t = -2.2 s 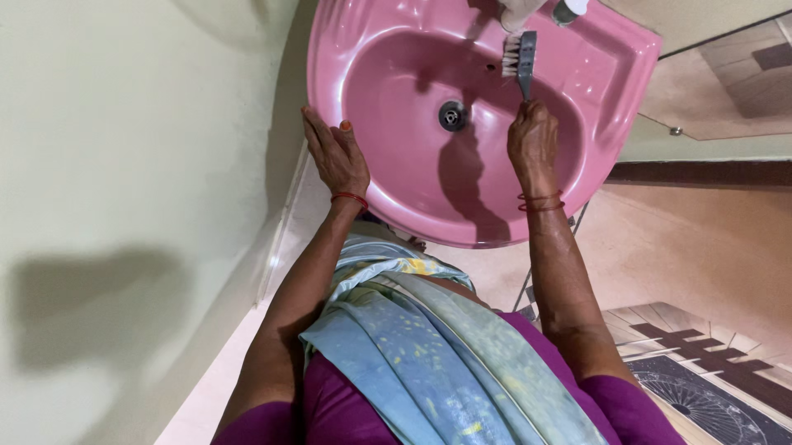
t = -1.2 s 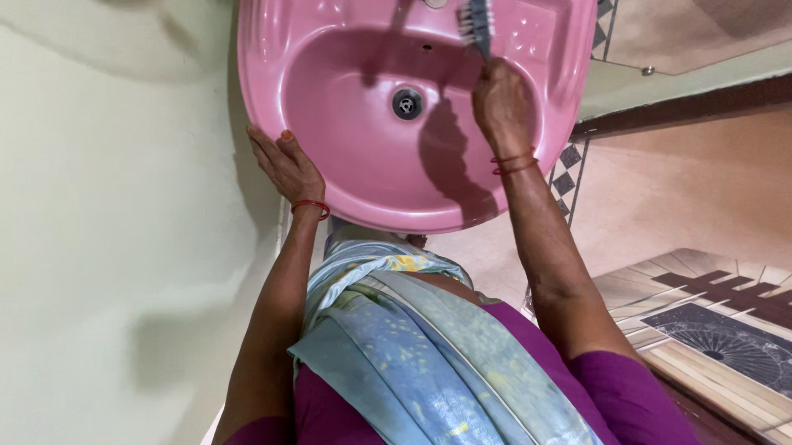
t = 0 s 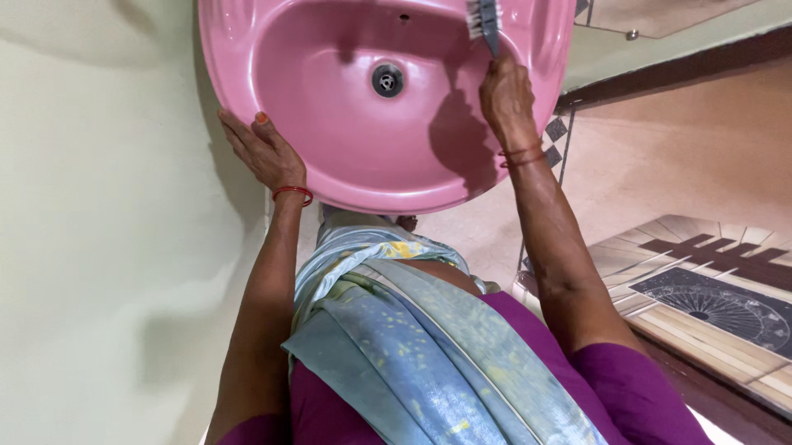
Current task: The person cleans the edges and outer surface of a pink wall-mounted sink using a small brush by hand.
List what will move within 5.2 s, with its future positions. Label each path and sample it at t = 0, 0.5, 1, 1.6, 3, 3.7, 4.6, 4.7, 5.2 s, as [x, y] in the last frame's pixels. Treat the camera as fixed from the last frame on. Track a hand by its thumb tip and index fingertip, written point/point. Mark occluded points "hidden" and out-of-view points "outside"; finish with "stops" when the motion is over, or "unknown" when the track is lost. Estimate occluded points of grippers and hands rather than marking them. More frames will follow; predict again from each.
gray scrub brush with white bristles: [493, 43] [531, 111] [550, 67] hidden [527, 46] [531, 9] outside outside outside
left hand: [263, 115]/[219, 112] [261, 113]/[219, 109] [256, 111]/[214, 108] [253, 111]/[213, 107] [255, 110]/[211, 106] [261, 101]/[212, 101] [262, 81]/[208, 78] [259, 81]/[204, 77] [259, 78]/[201, 75]
right hand: [502, 60]/[491, 65] [539, 129]/[533, 141] [555, 81]/[547, 93] [557, 22]/[552, 18] [529, 64]/[525, 74] [530, 17]/[528, 32] [459, 26]/[459, 35] [466, 26]/[465, 36] [518, 12]/[514, 26]

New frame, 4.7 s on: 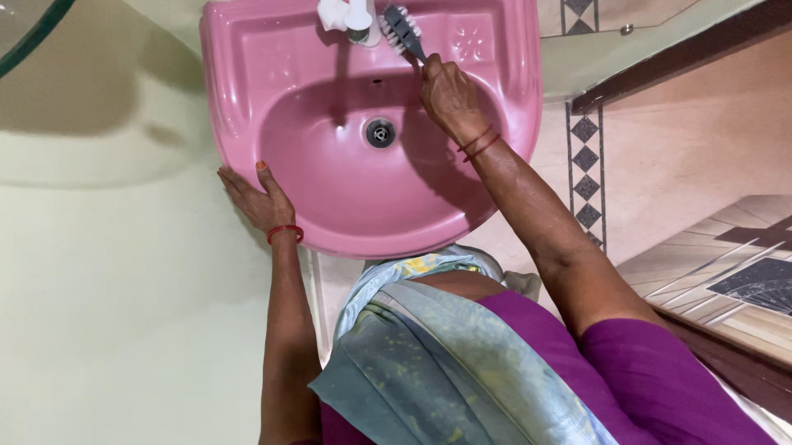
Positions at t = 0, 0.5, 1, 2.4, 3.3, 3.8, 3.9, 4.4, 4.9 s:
gray scrub brush with white bristles: [415, 48] [471, 28] [453, 26] [555, 43] [561, 116] [562, 52] [560, 50] [562, 104] [561, 178]
right hand: [431, 70]/[433, 79] [474, 46]/[475, 58] [465, 47]/[465, 52] [567, 56]/[563, 78] [578, 131]/[572, 152] [567, 60]/[560, 78] [567, 55]/[562, 78] [576, 120]/[571, 140] [572, 195]/[567, 215]

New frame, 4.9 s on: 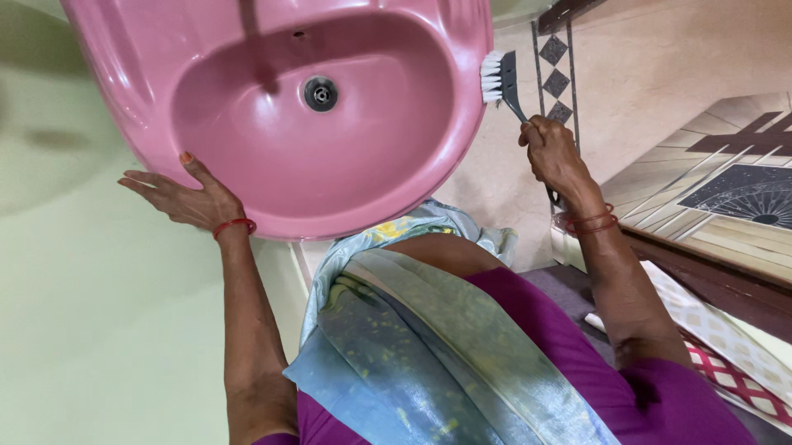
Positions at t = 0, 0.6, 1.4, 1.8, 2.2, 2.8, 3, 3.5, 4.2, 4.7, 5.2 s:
gray scrub brush with white bristles: [516, 108] [519, 61] [513, 42] outside outside outside outside outside [540, 85] [537, 60] [523, 97]
left hand: [181, 156]/[127, 175] [514, 129]/[527, 126] [505, 115]/[519, 127] [496, 57]/[509, 62] [496, 75]/[509, 87] [492, 28]/[507, 45] outside/[502, 10] [496, 36]/[512, 57] [535, 151]/[540, 166] [533, 122]/[536, 141] [535, 160]/[542, 178]
right hand: [529, 127]/[526, 150] [524, 81]/[512, 98] [506, 67]/[495, 75] [495, 3]/[487, 13] [498, 22]/[487, 32] outside outside outside [536, 109]/[522, 122] [535, 79]/[523, 91] [528, 120]/[513, 131]

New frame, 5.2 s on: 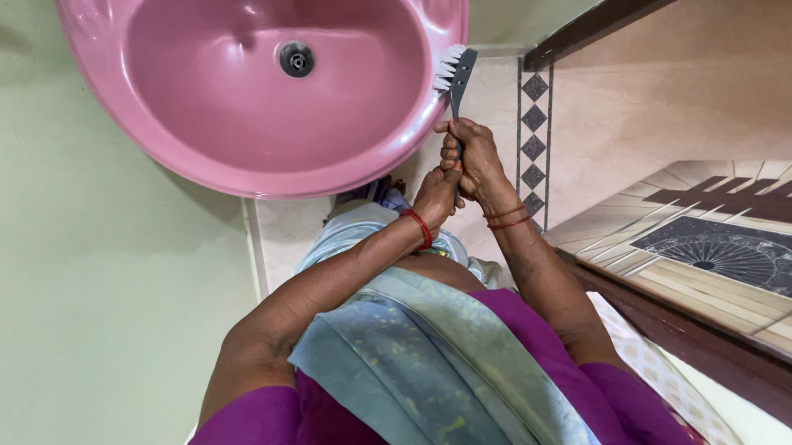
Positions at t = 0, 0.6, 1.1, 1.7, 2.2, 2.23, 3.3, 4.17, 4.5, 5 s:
gray scrub brush with white bristles: [455, 100] [470, 92] [450, 15] [442, 126] [440, 141] [438, 145] [377, 182] [292, 215] [254, 216] [228, 198]
left hand: [459, 165]/[463, 183] [466, 154]/[476, 160] [448, 82]/[464, 95] [449, 189]/[462, 201] [452, 209]/[451, 225] [446, 212]/[446, 221] [346, 177]/[360, 147] [273, 213]/[256, 192] [237, 213]/[214, 196] [200, 197]/[185, 173]
right hand: [456, 122]/[441, 130] [468, 109]/[455, 116] [451, 28]/[437, 45] [448, 139]/[436, 157] [446, 155]/[434, 171] [442, 159]/[431, 174] [389, 193]/[393, 209] [306, 222]/[320, 225] [279, 223]/[289, 226] [248, 202]/[257, 206]

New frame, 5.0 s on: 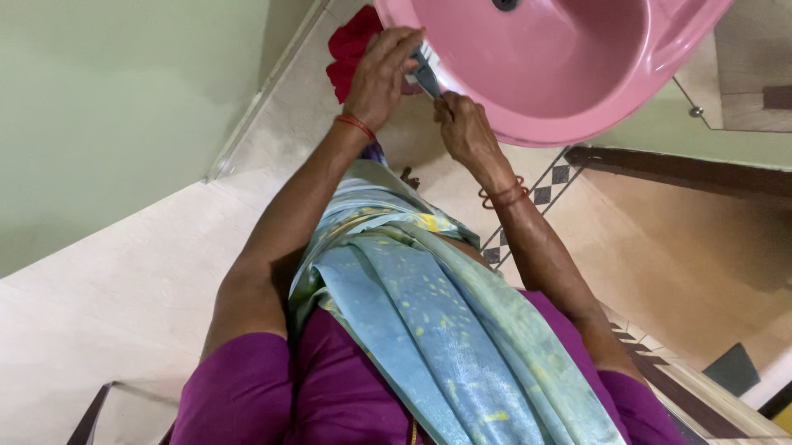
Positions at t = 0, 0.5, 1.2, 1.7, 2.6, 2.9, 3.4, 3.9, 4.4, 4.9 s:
gray scrub brush with white bristles: [429, 83] [445, 119] [401, 41] [408, 87] [423, 35] outside outside outside outside outside
left hand: [405, 60]/[426, 31] [374, 47]/[355, 26] [374, 56]/[385, 65] [363, 46]/[378, 80] [363, 4]/[371, 2] outside outside outside outside outside
right hand: [444, 101]/[439, 110] [456, 136]/[450, 159] [408, 54]/[410, 82] [416, 98]/[416, 123] [431, 51]/[430, 76] outside/[435, 10] outside outside outside outside

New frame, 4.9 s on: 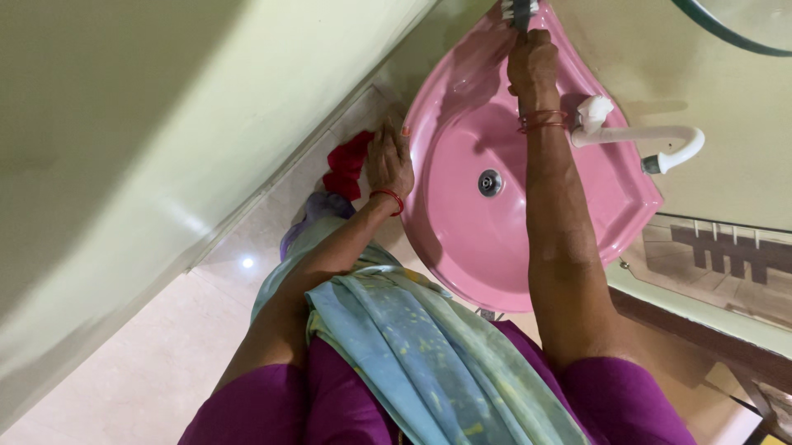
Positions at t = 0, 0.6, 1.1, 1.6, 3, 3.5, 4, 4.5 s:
gray scrub brush with white bristles: [522, 23] [473, 100] [453, 119] [536, 45] [492, 103] [447, 146] [435, 200] [430, 127]
left hand: [406, 128]/[384, 117] [407, 129]/[387, 115] [404, 127]/[384, 115] [407, 126]/[390, 116] [400, 125]/[389, 107] [396, 129]/[391, 114] [388, 128]/[382, 121] [388, 123]/[384, 109]
right hand: [524, 31]/[513, 50] [480, 118]/[468, 132] [458, 138]/[446, 154] [543, 51]/[528, 68] [489, 117]/[476, 131] [450, 159]/[437, 178] [439, 215]/[433, 227] [439, 144]/[431, 158]

